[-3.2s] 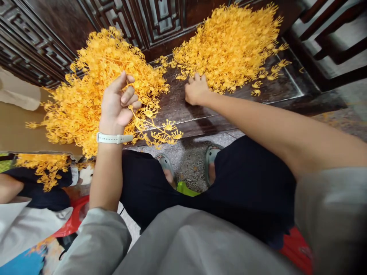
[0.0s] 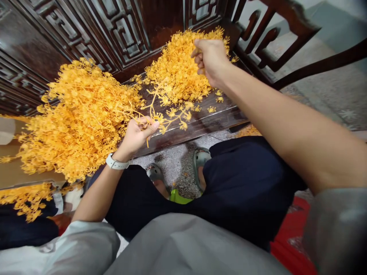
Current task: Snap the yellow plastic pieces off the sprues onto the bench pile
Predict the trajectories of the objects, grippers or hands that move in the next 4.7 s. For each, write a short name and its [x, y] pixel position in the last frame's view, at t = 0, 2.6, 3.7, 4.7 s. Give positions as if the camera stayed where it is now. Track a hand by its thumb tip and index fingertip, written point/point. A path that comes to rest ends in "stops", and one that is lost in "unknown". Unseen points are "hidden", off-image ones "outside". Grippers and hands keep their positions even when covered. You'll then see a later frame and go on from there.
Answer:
yellow plastic sprue: [156, 113] [162, 139] [143, 104] [140, 114]
left hand: [163, 125]/[154, 133] [159, 136]/[151, 144] [152, 113]/[142, 127] [142, 115]/[138, 126]

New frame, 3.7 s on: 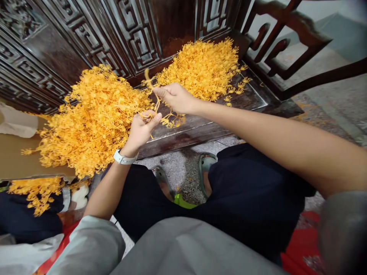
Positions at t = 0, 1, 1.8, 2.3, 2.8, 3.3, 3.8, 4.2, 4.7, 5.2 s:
yellow plastic sprue: [157, 105] [154, 115] [149, 110] [150, 109] [132, 94] [150, 97] [153, 113] [144, 124] [147, 105] [151, 98]
left hand: [165, 114]/[154, 126] [156, 116]/[150, 126] [151, 114]/[140, 121] [158, 118]/[150, 125] [127, 106]/[115, 119] [148, 103]/[141, 115] [163, 121]/[162, 130] [151, 129]/[149, 138] [143, 114]/[143, 120] [144, 105]/[148, 113]
right hand: [146, 90]/[166, 99] [194, 75]/[203, 78] [157, 84]/[175, 94] [164, 75]/[178, 88] [217, 44]/[219, 64] [175, 63]/[172, 85] [165, 64]/[172, 84] [219, 54]/[222, 61] [186, 89]/[186, 92] [151, 110]/[157, 109]

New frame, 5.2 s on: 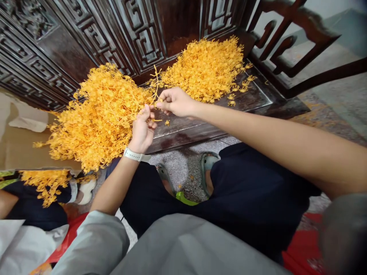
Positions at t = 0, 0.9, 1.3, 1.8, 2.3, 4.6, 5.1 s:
yellow plastic sprue: [155, 95] [97, 106] [127, 104] [136, 117] [146, 100] hidden hidden
small yellow plastic flower piece: [167, 123] [167, 123] [167, 123] [168, 112] hidden hidden hidden
left hand: [148, 101]/[152, 109] [120, 103]/[121, 114] [125, 105]/[128, 109] [135, 106]/[138, 109] [151, 105]/[155, 109] unknown
right hand: [154, 106]/[161, 106] [202, 93]/[199, 93] [176, 112]/[175, 105] [174, 122]/[172, 121] [179, 82]/[177, 82] unknown

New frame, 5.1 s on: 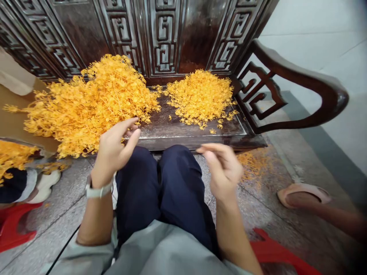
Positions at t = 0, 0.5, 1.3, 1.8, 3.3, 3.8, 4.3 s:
yellow plastic sprue: hidden hidden [127, 85] [146, 68] [194, 140] [197, 135] [198, 96]
left hand: [140, 131]/[142, 124] [119, 98]/[121, 100] [126, 93]/[112, 84] [138, 99]/[127, 82] [87, 98]/[91, 102] [99, 92]/[75, 82] unknown
right hand: [205, 155]/[197, 146] [124, 106]/[122, 107] [129, 88]/[127, 86] [142, 60]/[153, 83] [207, 143]/[207, 158] [201, 132]/[202, 143] [202, 79]/[213, 94]

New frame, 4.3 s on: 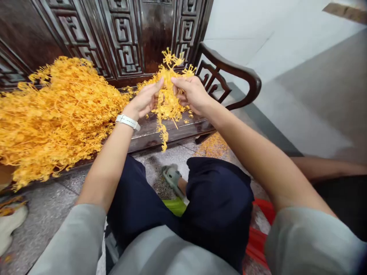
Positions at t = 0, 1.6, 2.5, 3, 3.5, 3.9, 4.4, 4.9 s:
yellow plastic sprue: [168, 92] [157, 129] [156, 131] [160, 135] [158, 135] [163, 142] [157, 136] [165, 144]
right hand: [168, 77]/[179, 89] [166, 114]/[164, 114] [167, 107]/[170, 110] [180, 104]/[181, 106] [162, 118]/[169, 123] [179, 99]/[183, 104] [169, 108]/[170, 118] [182, 88]/[184, 98]

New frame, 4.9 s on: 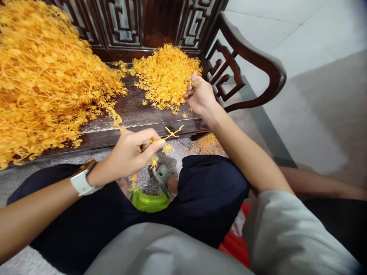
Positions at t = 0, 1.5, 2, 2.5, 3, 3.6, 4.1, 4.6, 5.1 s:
yellow plastic sprue: [150, 144] [97, 127] [126, 118] [137, 122] [139, 120] [139, 121] [140, 129] [147, 129] [151, 148]
left hand: [161, 137]/[156, 144] [117, 98]/[107, 102] [138, 104]/[129, 110] [149, 111]/[143, 116] [149, 111]/[144, 117] [148, 121]/[143, 126] [147, 124]/[147, 116] [159, 130]/[156, 109] [169, 146]/[158, 152]
right hand: [185, 69]/[187, 83] [136, 138]/[132, 123] [134, 108]/[140, 110] [153, 99]/[155, 101] [155, 97]/[157, 100] [162, 92]/[164, 93] [187, 93]/[186, 87] [152, 118]/[156, 115] [185, 90]/[191, 93]

